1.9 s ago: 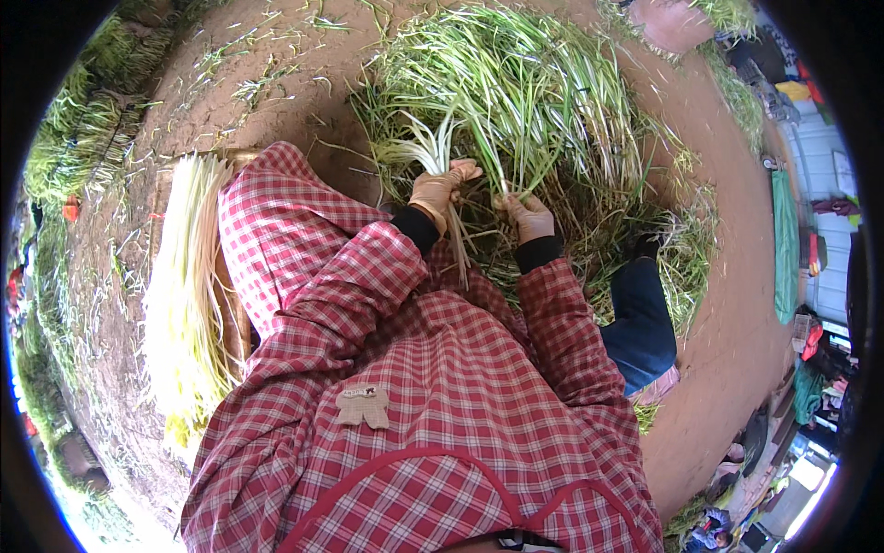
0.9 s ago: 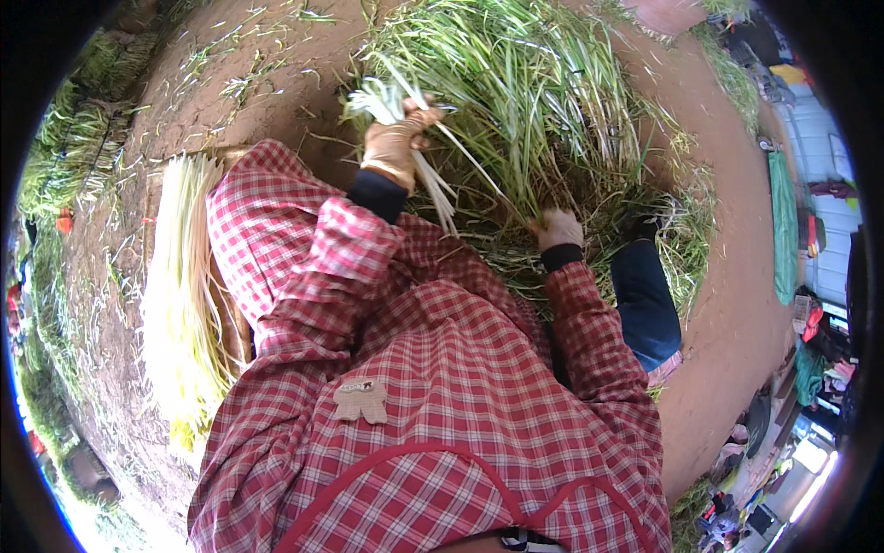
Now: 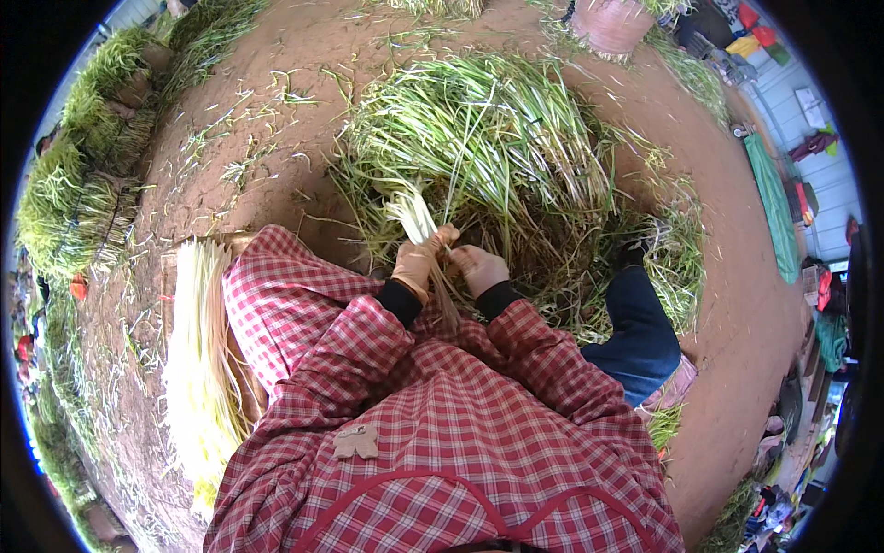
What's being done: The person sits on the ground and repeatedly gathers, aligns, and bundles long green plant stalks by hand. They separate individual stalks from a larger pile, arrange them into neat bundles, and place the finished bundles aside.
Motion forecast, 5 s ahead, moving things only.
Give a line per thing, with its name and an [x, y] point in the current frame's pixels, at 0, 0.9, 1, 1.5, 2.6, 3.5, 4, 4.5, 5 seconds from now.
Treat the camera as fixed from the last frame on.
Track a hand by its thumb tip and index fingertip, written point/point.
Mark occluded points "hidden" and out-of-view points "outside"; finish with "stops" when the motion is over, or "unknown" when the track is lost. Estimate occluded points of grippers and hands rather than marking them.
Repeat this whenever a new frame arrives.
bundle of pale peeled stalks: [424, 242] [414, 239] [408, 234] [421, 233] [347, 203] [414, 243] [417, 247] [425, 236] [435, 238]
handful of green leafy stalks: [452, 194] [469, 191] [465, 190] [470, 191] [509, 257] hidden hidden hidden hidden
handful of green leafy stalks: hidden hidden hidden hidden hidden hidden [518, 128] [488, 191] [461, 210]
left hand: [439, 228]/[450, 234] [406, 206]/[419, 198] [390, 200]/[402, 189] [446, 222]/[454, 222] [356, 181]/[362, 163] [418, 215]/[432, 212] [420, 219]/[435, 217] [440, 216]/[450, 210] [463, 232]/[453, 231]
right hand: [461, 249]/[461, 252] [467, 222]/[447, 228] [474, 222]/[457, 226] [474, 247]/[468, 249] [535, 307]/[540, 296] [558, 287]/[564, 284] [561, 151]/[559, 149] [500, 238]/[494, 236] [478, 242]/[475, 240]

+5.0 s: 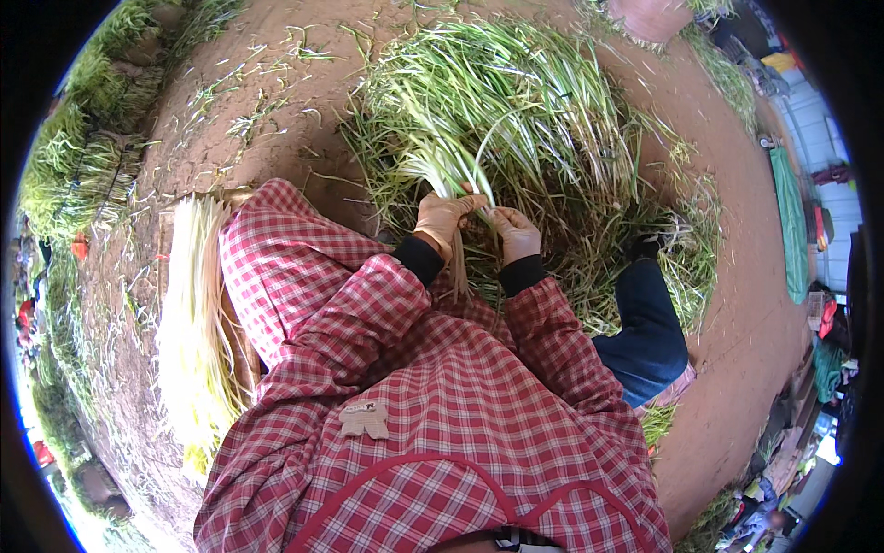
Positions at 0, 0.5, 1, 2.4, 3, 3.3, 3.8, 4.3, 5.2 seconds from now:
bundle of pale peeled stalks: [450, 203] [428, 191] [412, 200] [435, 205] [439, 181] [442, 193] [422, 184] [414, 178] [401, 182]
handful of green leafy stalks: [481, 176] [495, 206] [542, 187] [489, 199] [469, 169] [476, 170] [500, 176] [495, 179] hidden
left hand: [481, 199]/[470, 197] [457, 169]/[454, 161] [418, 172]/[424, 163] [460, 194]/[461, 198] [471, 183]/[469, 175] [472, 185]/[471, 176] [454, 173]/[451, 170] [445, 160]/[437, 154] [395, 146]/[404, 144]
right hand: [496, 212]/[492, 209] [536, 232]/[516, 235] [570, 227]/[573, 223] [500, 219]/[496, 218] [491, 201]/[486, 191] [484, 198]/[485, 193] [495, 200]/[490, 202] [503, 208]/[504, 209] [471, 271]/[478, 271]

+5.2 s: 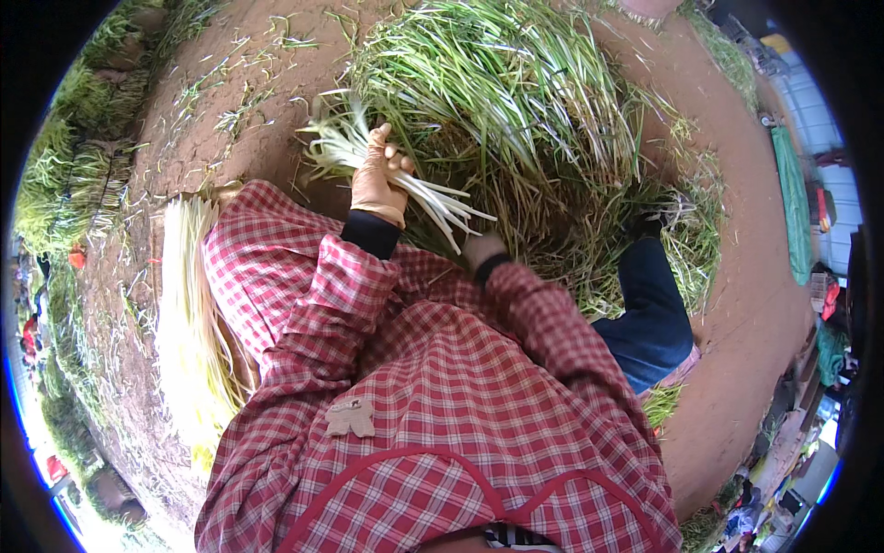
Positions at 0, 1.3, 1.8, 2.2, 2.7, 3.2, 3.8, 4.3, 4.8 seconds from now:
bundle of pale peeled stalks: [385, 170] [427, 200] [433, 202] [439, 201] [435, 195] [426, 189] [427, 202] [435, 206] [387, 166]
long green stalk: hidden [489, 145] [473, 160] [455, 175] [459, 171] [454, 176] [479, 175] [460, 171] [453, 172]
left hand: [376, 133]/[387, 130] [438, 177]/[452, 174] [451, 181]/[460, 180] [468, 196]/[468, 193] [469, 189]/[465, 186] [453, 178]/[458, 173] [457, 186]/[459, 184] [463, 194]/[463, 191] [406, 135]/[397, 128]
right hand: [467, 255]/[474, 254] [521, 176]/[530, 173] [504, 192]/[511, 185] [482, 206]/[479, 203] [478, 205]/[469, 206] [484, 201]/[471, 206] [493, 200]/[485, 206] [476, 211]/[474, 212] [517, 228]/[524, 228]

